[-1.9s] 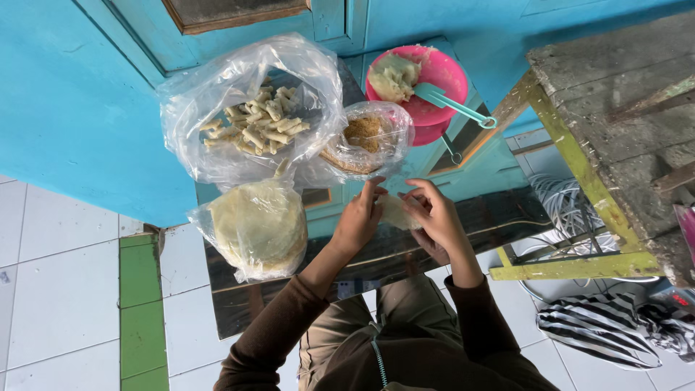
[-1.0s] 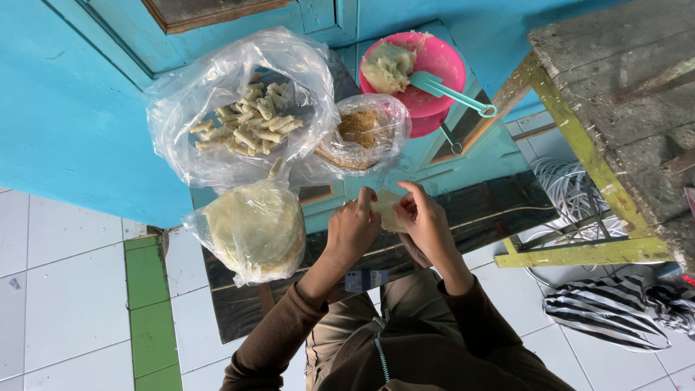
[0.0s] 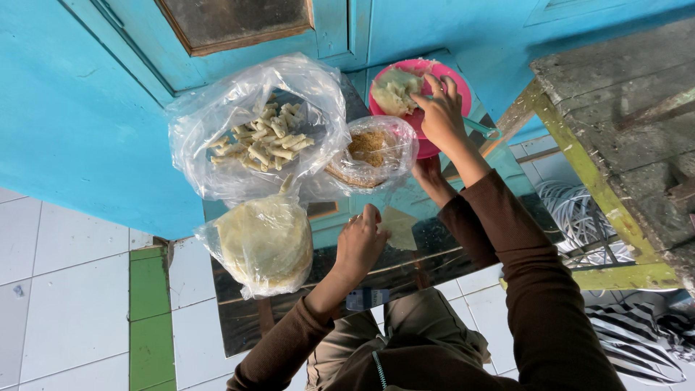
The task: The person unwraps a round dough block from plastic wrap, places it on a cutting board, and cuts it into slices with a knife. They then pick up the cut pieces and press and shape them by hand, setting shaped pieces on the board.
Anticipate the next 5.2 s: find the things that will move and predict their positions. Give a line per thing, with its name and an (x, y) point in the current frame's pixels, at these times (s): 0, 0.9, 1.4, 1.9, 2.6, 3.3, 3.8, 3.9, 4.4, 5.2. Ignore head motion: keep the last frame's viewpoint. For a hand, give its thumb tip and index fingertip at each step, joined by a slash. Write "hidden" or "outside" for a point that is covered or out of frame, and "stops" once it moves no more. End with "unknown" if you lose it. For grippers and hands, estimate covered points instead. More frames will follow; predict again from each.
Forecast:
right hand: (430, 110)/(409, 90) (434, 122)/(415, 118) (424, 98)/(395, 75) (426, 96)/(396, 75) (415, 96)/(399, 92) (418, 225)/(398, 215) (416, 221)/(391, 208) (409, 235)/(390, 214) (420, 229)/(391, 212) (432, 107)/(403, 90)

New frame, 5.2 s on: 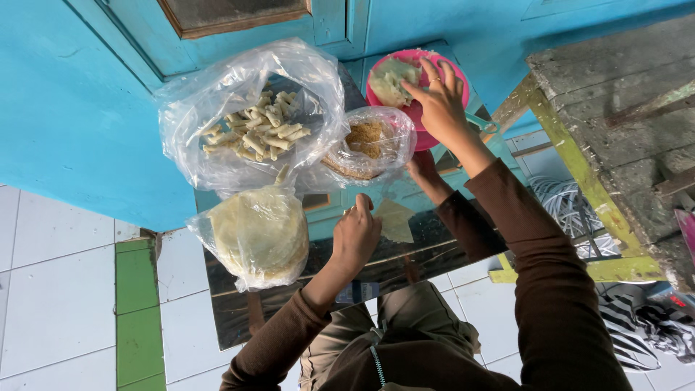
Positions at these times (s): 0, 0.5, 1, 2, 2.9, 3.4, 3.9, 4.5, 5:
right hand: (427, 99)/(399, 81) (434, 97)/(400, 88) (438, 99)/(407, 89) (413, 230)/(404, 210) (412, 216)/(386, 205) (419, 214)/(397, 198) (418, 247)/(403, 222) (396, 142)/(402, 131) (396, 144)/(394, 139)

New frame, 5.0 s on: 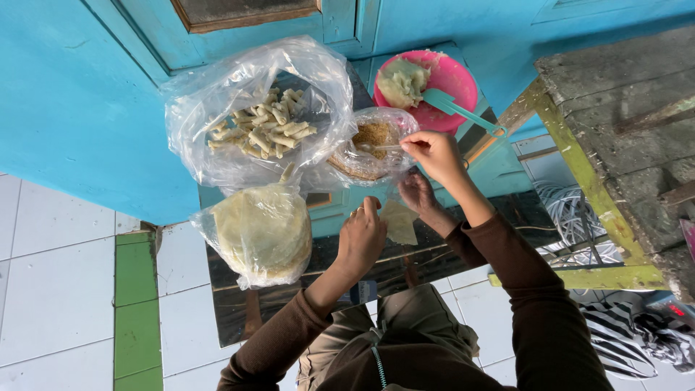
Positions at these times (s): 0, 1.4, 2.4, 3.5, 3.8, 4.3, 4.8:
small clear plastic spoon: (384, 148) (419, 222) hidden hidden hidden hidden hidden
left hand: (380, 220)/(374, 207) (394, 233)/(377, 210) (384, 234)/(385, 229) (384, 224)/(382, 215) (385, 229)/(389, 223) (387, 226)/(387, 224) (385, 220)/(378, 218)
right hand: (401, 145)/(399, 140) (451, 223)/(450, 219) (409, 223)/(419, 215) (399, 223)/(401, 215) (405, 226)/(400, 219) (403, 235)/(400, 224) (396, 221)/(401, 211)

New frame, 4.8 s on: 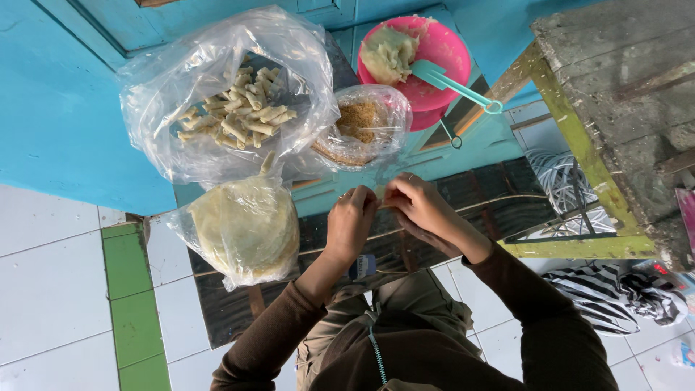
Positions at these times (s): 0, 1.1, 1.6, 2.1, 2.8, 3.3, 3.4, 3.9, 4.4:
small pastry wrapper piece: (381, 199) (378, 191) (375, 181) (342, 184) hidden hidden hidden hidden hidden
plastic bag of round pastry wrappers: (245, 229) (245, 229) (245, 229) (245, 229) (260, 220) (299, 243) (302, 244) (356, 234) (336, 233)
left hand: (376, 202)/(369, 200) (374, 190)/(369, 189) (357, 180)/(346, 173) (274, 250)/(251, 253) (275, 238)/(272, 236) (268, 256)/(230, 240) (292, 265)/(252, 239) (317, 244)/(332, 228) (292, 241)/(305, 220)
right hand: (387, 202)/(392, 192) (388, 190)/(388, 182) (392, 185)/(379, 172) (357, 177)/(363, 179) (308, 178)/(307, 168) (340, 228)/(342, 209) (341, 246)/(341, 214) (395, 211)/(388, 183) (461, 187)/(459, 170)

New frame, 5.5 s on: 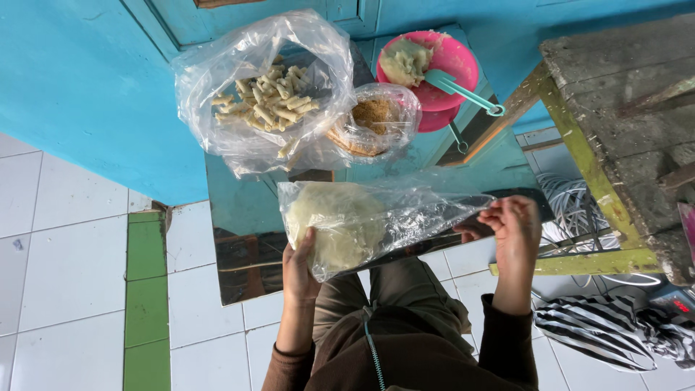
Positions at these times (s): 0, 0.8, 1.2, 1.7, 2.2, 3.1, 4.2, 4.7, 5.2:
plastic bag of round pastry wrappers: (337, 225) (334, 231) (335, 236) (343, 240) (307, 227) (269, 249) (272, 229) stops
stack of round pastry wrappers: hidden hidden hidden (353, 227) (396, 216) (419, 191) stops
left hand: (307, 233)/(315, 223) (295, 254)/(303, 235) (311, 254)/(318, 235) (268, 231)/(318, 222) (270, 236)/(275, 226) (224, 267)/(230, 248) (378, 193)/(372, 188) (379, 202)/(370, 183) (379, 203)/(372, 184)
right hand: (507, 202)/(508, 199) (408, 236)/(396, 218) (349, 237)/(353, 204) (370, 255)/(356, 241) (434, 207)/(414, 191) (309, 196)/(274, 208) (395, 200)/(393, 189) (386, 203)/(388, 195) (388, 203)/(395, 195)

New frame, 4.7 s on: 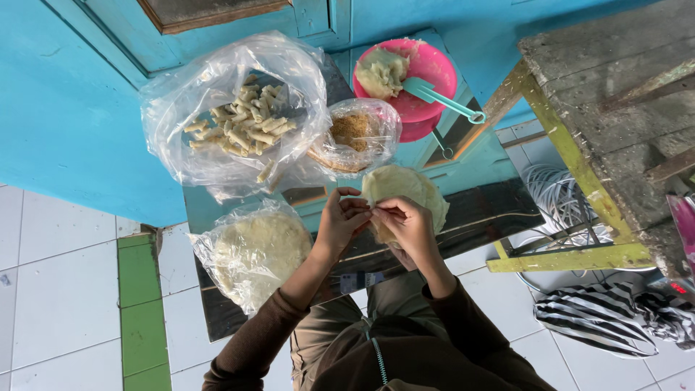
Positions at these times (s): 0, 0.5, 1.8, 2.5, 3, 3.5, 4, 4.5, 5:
thin round pastry wrapper: (382, 222) (385, 220) (368, 205) (425, 162) (407, 201) stops
thin round pastry wrapper: hidden hidden (364, 241) (344, 224) (348, 214) (363, 248) (365, 245) (357, 266) (355, 269)
left hand: (369, 213)/(359, 193) (369, 212)/(360, 194) (347, 223)/(341, 200) (315, 228)/(330, 206) (329, 228)/(355, 210) (339, 241)/(354, 230) (339, 244)/(344, 231) (343, 243)/(343, 236) (346, 247)/(347, 238)
right hand: (376, 213)/(378, 204) (378, 213)/(385, 204) (376, 215)/(373, 203) (432, 171)/(423, 160) (357, 241)/(343, 220) (396, 216)/(370, 197) (390, 246)/(392, 242) (404, 227)/(405, 218) (400, 225)/(400, 219)

